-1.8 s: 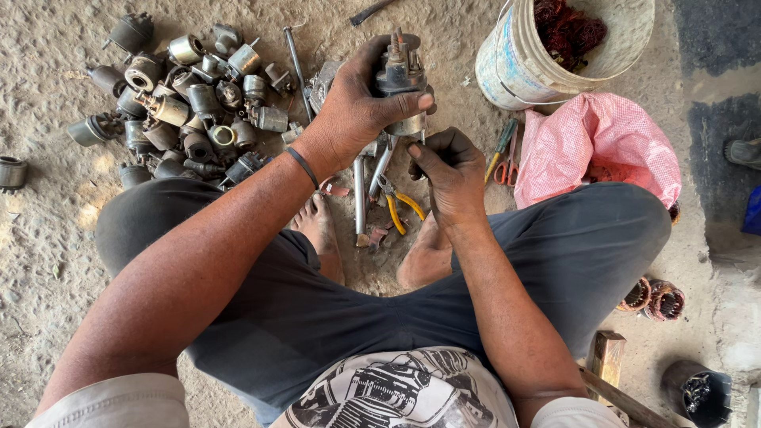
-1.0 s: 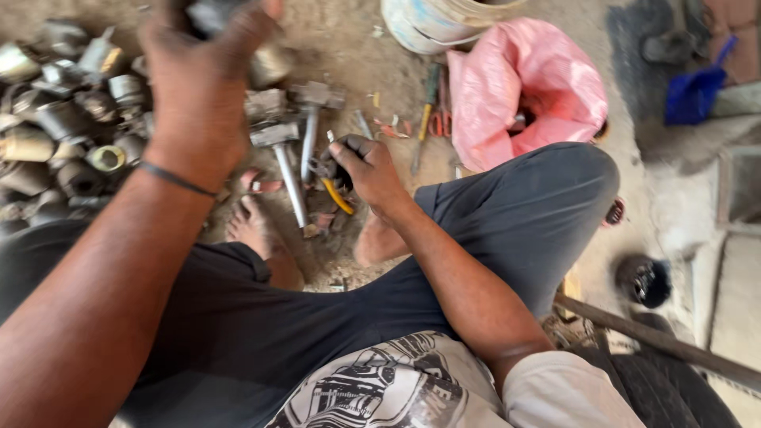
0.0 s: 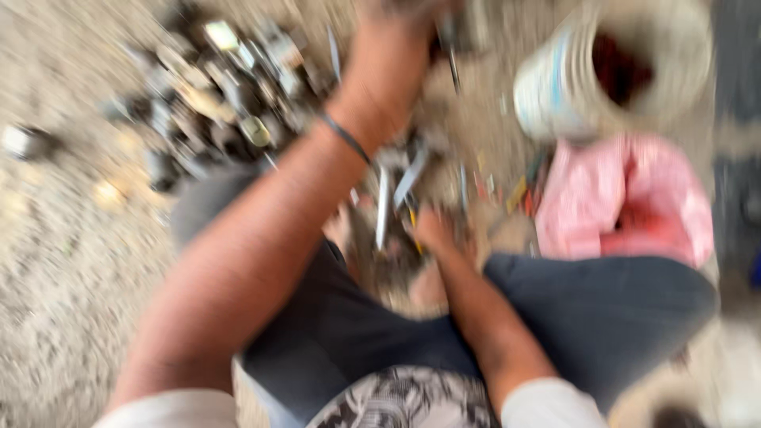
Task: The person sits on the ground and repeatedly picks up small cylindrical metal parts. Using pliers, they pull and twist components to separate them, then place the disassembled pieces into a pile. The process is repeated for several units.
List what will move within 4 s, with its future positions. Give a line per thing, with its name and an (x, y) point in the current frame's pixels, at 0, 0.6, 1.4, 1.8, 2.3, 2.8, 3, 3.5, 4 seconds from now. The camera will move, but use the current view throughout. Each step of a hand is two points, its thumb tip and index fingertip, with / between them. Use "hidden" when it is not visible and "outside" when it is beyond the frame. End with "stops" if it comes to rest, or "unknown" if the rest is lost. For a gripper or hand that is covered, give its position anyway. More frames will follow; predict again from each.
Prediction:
cylindrical metal starter solenoid with black cap: (458, 24) outside (421, 40) (453, 83) (442, 58) (447, 106) (439, 71) (472, 130) (452, 75)
yellow-handled pliers: (414, 220) (396, 187) (402, 233) (411, 223) (433, 204) (453, 250) (440, 190) (438, 242) (467, 209)
left hand: outside outside (432, 35)/outside (478, 89)/(488, 27) (495, 74)/(447, 28) (445, 92)/(544, 59) (487, 64)/(457, 46) (496, 94)/(530, 57) (483, 66)/(483, 15)
right hand: (398, 220)/(422, 196) (398, 160)/(401, 149) (406, 281)/(383, 235) (411, 270)/(396, 246) (409, 227)/(418, 228) (456, 281)/(429, 270) (416, 211)/(419, 207) (432, 281)/(407, 268) (444, 257)/(426, 245)

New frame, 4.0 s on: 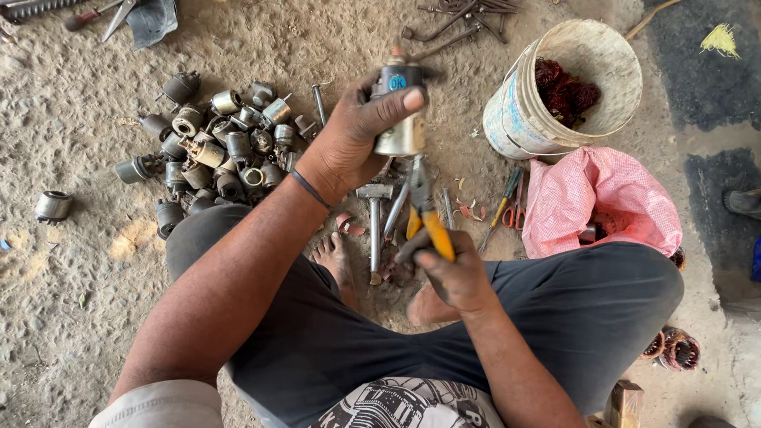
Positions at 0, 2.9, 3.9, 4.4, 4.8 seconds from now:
cylindrical metal starter solenoid with black cap: (401, 109) (416, 148) (413, 103) (426, 115) (431, 126)
yellow-handled pliers: (424, 208) (406, 257) (520, 125) (480, 145) (478, 160)
left hand: (418, 100)/(419, 66) (439, 124)/(432, 120) (423, 123)/(412, 71) (444, 142)/(438, 81) (450, 153)/(446, 96)
right hand: (417, 257)/(404, 252) (393, 239)/(411, 220) (498, 159)/(492, 159) (465, 172)/(468, 143) (465, 186)/(473, 167)

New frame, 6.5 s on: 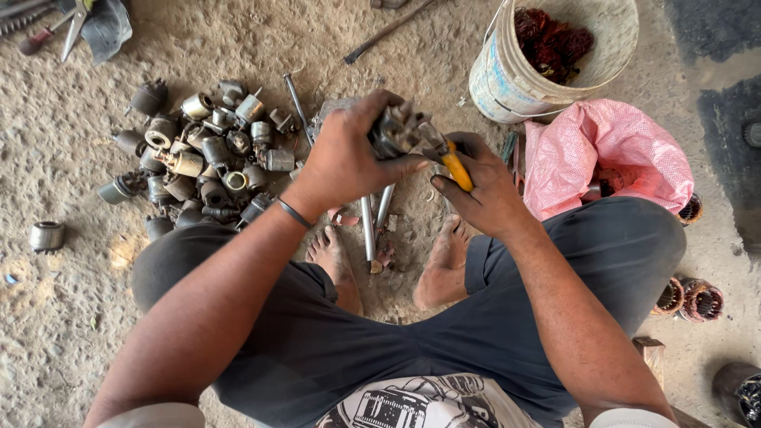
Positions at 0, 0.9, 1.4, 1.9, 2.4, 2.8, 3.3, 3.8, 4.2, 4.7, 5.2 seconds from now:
cylindrical metal starter solenoid with black cap: (394, 132) (395, 123) (405, 133) (386, 113) (432, 154) (427, 155) (426, 163) (426, 167) (425, 171) (419, 175) (417, 176)
left hand: (421, 168)/(400, 108) (415, 144)/(395, 87) (426, 163)/(418, 89) (421, 134)/(395, 80) (457, 193)/(453, 97) (451, 189)/(452, 93) (444, 196)/(450, 103) (446, 203)/(452, 113) (438, 211)/(452, 121) (424, 215)/(444, 133) (424, 214)/(444, 133)
right hand: (431, 182)/(431, 156) (437, 174)/(437, 144) (443, 179)/(441, 147) (432, 176)/(436, 165) (463, 155)/(467, 136) (459, 153)/(458, 130) (458, 165)/(454, 126) (455, 173)/(444, 153) (453, 182)/(440, 163) (446, 185)/(435, 168) (446, 189)/(432, 171)

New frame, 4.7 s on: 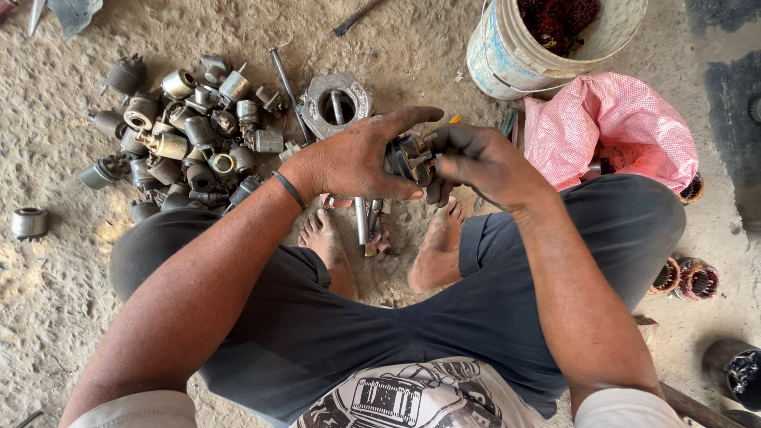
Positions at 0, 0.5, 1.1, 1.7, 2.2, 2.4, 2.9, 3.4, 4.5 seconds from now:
cylindrical metal starter solenoid with black cap: (409, 158) (407, 159) (407, 155) (403, 126) (407, 116) (405, 116) (399, 110) (403, 114) (395, 105)
left hand: (414, 200)/(435, 112) (414, 199)/(435, 113) (417, 184)/(394, 89) (416, 137)/(406, 97) (419, 128)/(409, 86) (417, 130)/(408, 87) (408, 107)/(397, 80) (415, 119)/(403, 82) (368, 69)/(388, 74)
right hand: (437, 169)/(427, 150) (437, 173)/(422, 153) (439, 137)/(406, 146) (423, 149)/(411, 135) (424, 140)/(419, 126) (420, 139)/(416, 122) (428, 143)/(420, 128) (423, 138)/(413, 133) (440, 143)/(424, 123)

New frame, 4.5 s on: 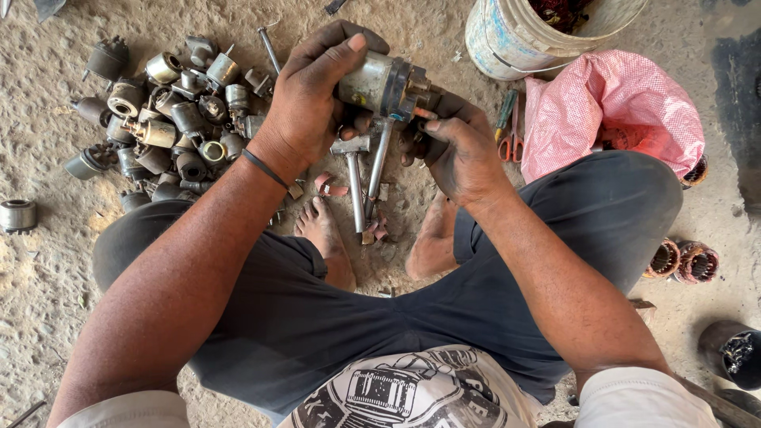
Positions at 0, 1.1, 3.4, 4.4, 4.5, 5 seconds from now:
cylindrical metal starter solenoid with black cap: (386, 86) (509, 94) (413, 233) (413, 237) (410, 218) (296, 58)
left hand: (356, 45)/(378, 51) (434, 84)/(461, 103) (276, 153)/(278, 119) (407, 263)/(463, 205) (400, 247)/(447, 185) (279, 43)/(284, 20)
right hand: (435, 126)/(418, 105) (556, 80)/(505, 62) (423, 215)/(411, 222) (443, 211)/(402, 222) (441, 206)/(411, 217) (443, 68)/(454, 81)

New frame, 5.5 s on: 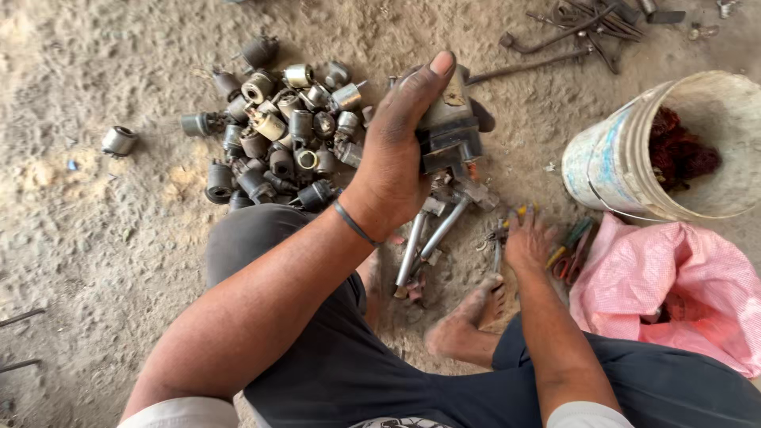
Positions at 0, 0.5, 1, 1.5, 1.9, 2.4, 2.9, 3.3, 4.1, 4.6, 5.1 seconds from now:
cylindrical metal starter solenoid with black cap: (447, 119) (441, 109) (441, 146) (457, 167) (471, 170) (481, 185) (473, 161) (471, 169) (521, 167) (507, 168) (523, 175)
yellow-handled pliers: (509, 226) (492, 225) (434, 301) (437, 281) (442, 291) (463, 273) (469, 265) (474, 276) (493, 279) (499, 271) (490, 283)
left hand: (436, 61)/(456, 80) (452, 57)/(458, 54) (455, 112)/(458, 97) (480, 146)/(481, 128) (499, 168)/(492, 136) (511, 177)/(514, 153) (502, 142)/(483, 122) (500, 169)/(496, 149) (491, 170)/(516, 148) (485, 173)/(515, 132) (507, 184)/(525, 148)
right hand: (512, 224)/(513, 204) (476, 220)/(498, 207) (422, 328)/(416, 309) (430, 342)/(424, 273) (437, 349)/(422, 286) (449, 328)/(440, 304) (455, 307)/(445, 296) (450, 318)/(451, 290) (479, 338)/(463, 318) (479, 321)/(468, 301) (478, 349)/(460, 331)

